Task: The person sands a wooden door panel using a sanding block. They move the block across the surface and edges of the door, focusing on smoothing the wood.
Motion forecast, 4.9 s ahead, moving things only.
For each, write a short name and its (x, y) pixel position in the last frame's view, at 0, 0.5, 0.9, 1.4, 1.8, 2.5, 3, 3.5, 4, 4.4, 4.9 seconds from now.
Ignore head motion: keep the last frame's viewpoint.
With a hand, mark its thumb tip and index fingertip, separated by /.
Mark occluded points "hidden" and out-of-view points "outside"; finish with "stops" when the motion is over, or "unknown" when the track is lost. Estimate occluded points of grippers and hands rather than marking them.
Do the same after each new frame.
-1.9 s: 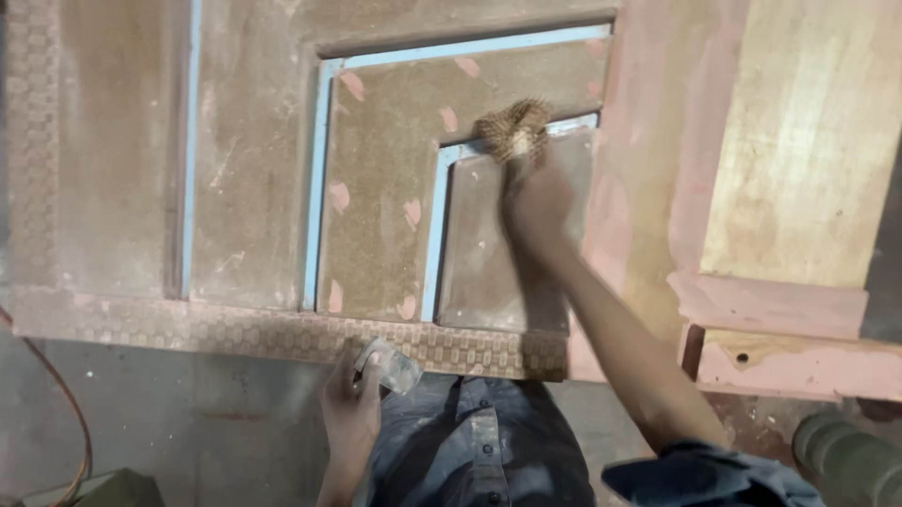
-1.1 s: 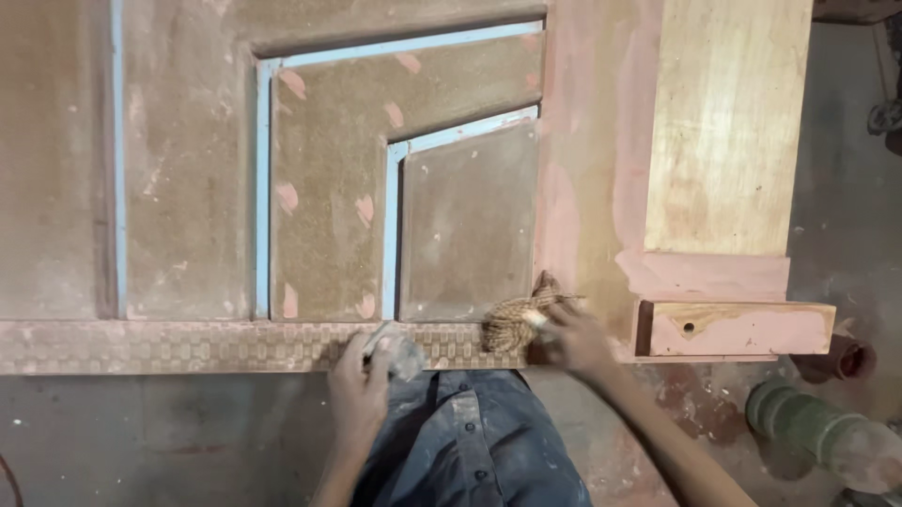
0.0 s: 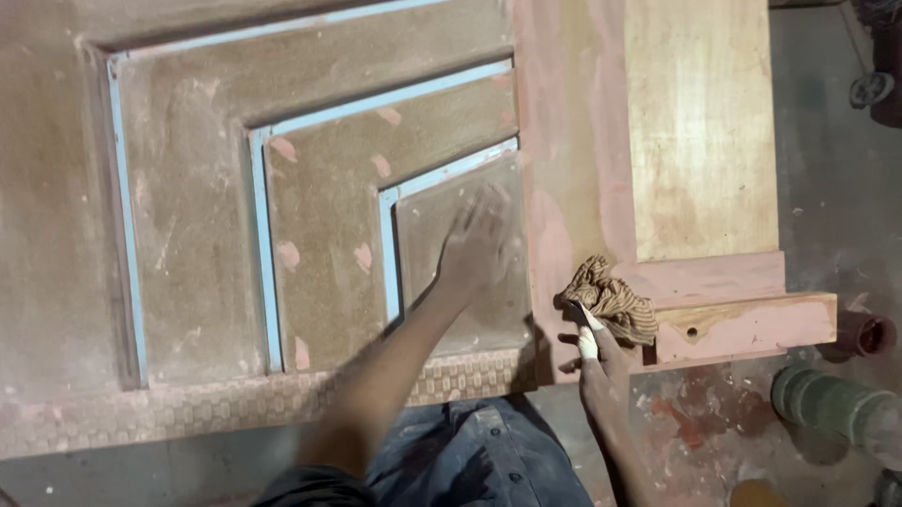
grey sandpaper piece: (579, 315) (520, 282) (467, 270) (459, 278) (410, 328) (424, 300) (436, 293) (475, 248) (485, 214) (501, 259) (485, 243)
left hand: (513, 240)/(501, 192) (482, 244)/(455, 200) (457, 343)/(438, 307) (485, 319)/(464, 279) (482, 327)/(458, 286) (466, 343)/(433, 298) (470, 333)/(443, 287) (489, 301)/(479, 251) (491, 255)/(488, 218) (499, 279)/(498, 229) (505, 287)/(493, 241)
right hand: (583, 334)/(578, 312) (520, 288)/(523, 269) (483, 287)/(489, 259) (495, 295)/(493, 271) (541, 256)/(554, 235) stops

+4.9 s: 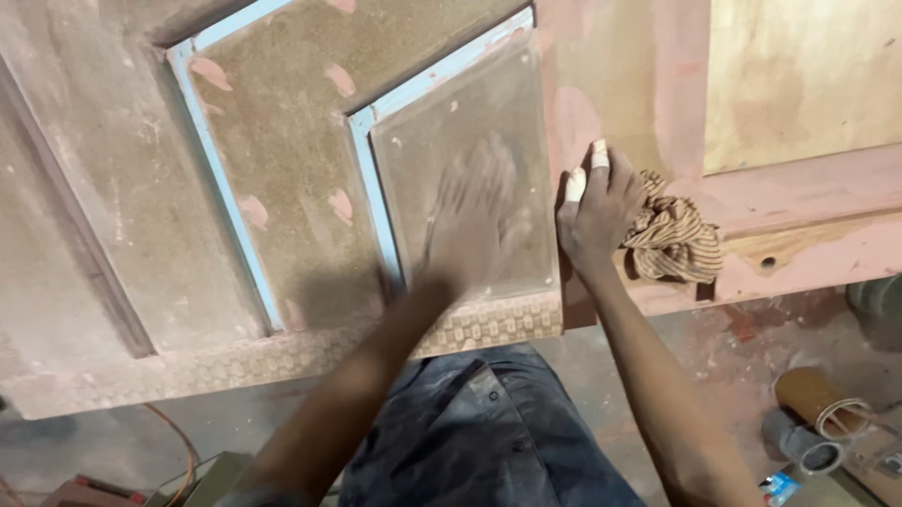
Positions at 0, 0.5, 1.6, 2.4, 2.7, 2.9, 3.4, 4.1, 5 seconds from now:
grey sandpaper piece: (493, 158) (506, 28) (532, 200) (493, 277) (496, 260) (463, 231) (444, 205) (497, 192) (483, 177)
left hand: (521, 218)/(504, 157) (527, 124)/(510, 51) (537, 194)/(544, 153) (492, 298)/(504, 269) (447, 276)/(465, 257) (464, 260)/(474, 251) (435, 205)/(449, 202) (250, 208)/(343, 108) (290, 169)/(383, 84)
right hand: (574, 171)/(599, 143) (568, 178)/(592, 149) (599, 179)/(604, 156) (588, 167)/(603, 142) (571, 179)/(577, 162) (517, 235)/(501, 204) (482, 238)/(481, 206) (582, 229)/(574, 206) (503, 137)/(493, 128)

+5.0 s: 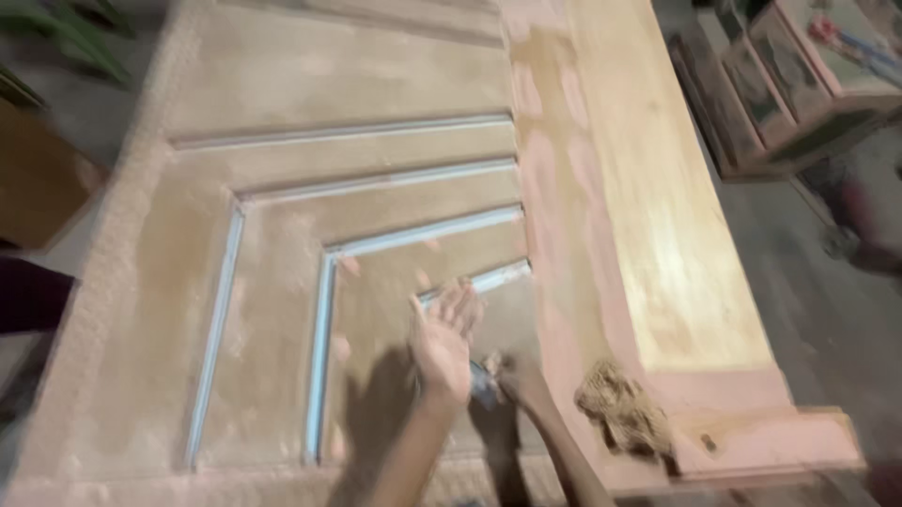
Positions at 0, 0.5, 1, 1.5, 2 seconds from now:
grey sandpaper piece: (482, 382) (470, 329) (536, 275) (536, 261) (532, 233)
left hand: (411, 302)/(453, 285) (465, 338)/(479, 343) (469, 283)/(458, 275) (477, 271)/(463, 232) (474, 276)/(463, 237)
right hand: (497, 354)/(490, 349) (479, 385)/(475, 339) (536, 293)/(532, 278) (508, 268)/(528, 246) (512, 240)/(530, 224)

